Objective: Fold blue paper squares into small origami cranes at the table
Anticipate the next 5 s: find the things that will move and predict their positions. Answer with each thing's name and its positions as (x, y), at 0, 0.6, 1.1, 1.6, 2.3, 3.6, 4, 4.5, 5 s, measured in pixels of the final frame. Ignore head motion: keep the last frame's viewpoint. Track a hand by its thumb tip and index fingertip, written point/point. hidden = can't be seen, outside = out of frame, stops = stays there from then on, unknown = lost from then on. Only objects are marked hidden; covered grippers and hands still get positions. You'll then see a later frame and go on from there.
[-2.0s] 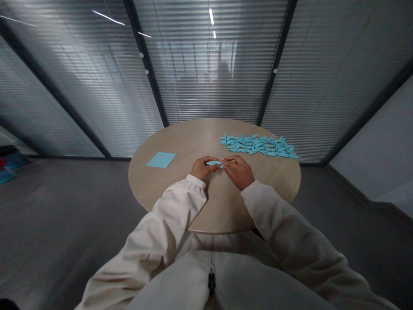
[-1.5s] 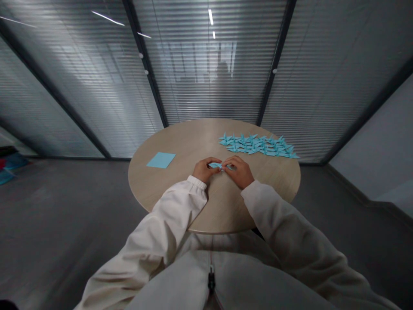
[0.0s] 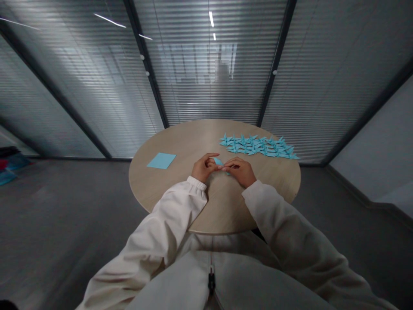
folded blue origami paper: (219, 163) (222, 165) (222, 165) (225, 162) (224, 163) (221, 167) (223, 173) (223, 174) (217, 170)
left hand: (222, 167)/(219, 156) (222, 166)/(217, 161) (222, 166)/(222, 163) (222, 164)/(221, 162) (221, 165)/(220, 159) (224, 169)/(221, 168) (227, 175)/(224, 175) (227, 173)/(225, 175) (221, 166)/(219, 167)

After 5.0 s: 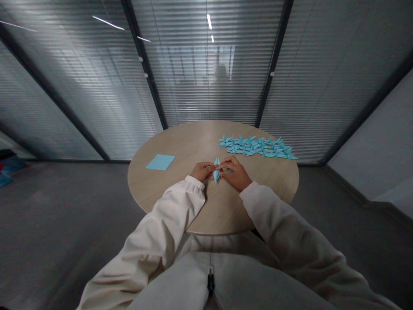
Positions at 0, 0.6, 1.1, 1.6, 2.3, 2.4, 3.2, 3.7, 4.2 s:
left hand: (220, 167)/(218, 168) (219, 166)/(216, 167) (220, 168)/(216, 166) (220, 169)/(216, 166) (222, 166)/(215, 166) (221, 165)/(214, 165) (220, 164)/(215, 165) (217, 162)/(213, 162) (220, 166)/(217, 165)
right hand: (221, 173)/(217, 169) (221, 173)/(218, 171) (220, 170)/(222, 169) (221, 170)/(223, 169) (220, 170)/(225, 166) (220, 170)/(224, 165) (221, 168)/(221, 170) (223, 166)/(223, 163) (222, 169)/(221, 169)

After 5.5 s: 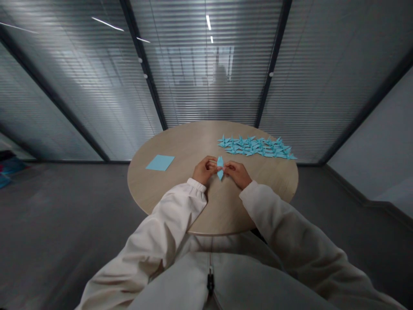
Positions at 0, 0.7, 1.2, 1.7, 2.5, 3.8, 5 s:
left hand: (222, 169)/(217, 162) (220, 167)/(223, 160) (222, 168)/(222, 167) (224, 170)/(226, 170) (218, 163)/(219, 164) stops
right hand: (223, 169)/(223, 171) (225, 166)/(226, 169) (222, 167)/(221, 163) (224, 164)/(223, 168) (226, 173)/(215, 161) (223, 166)/(222, 166) (225, 164)/(223, 159)

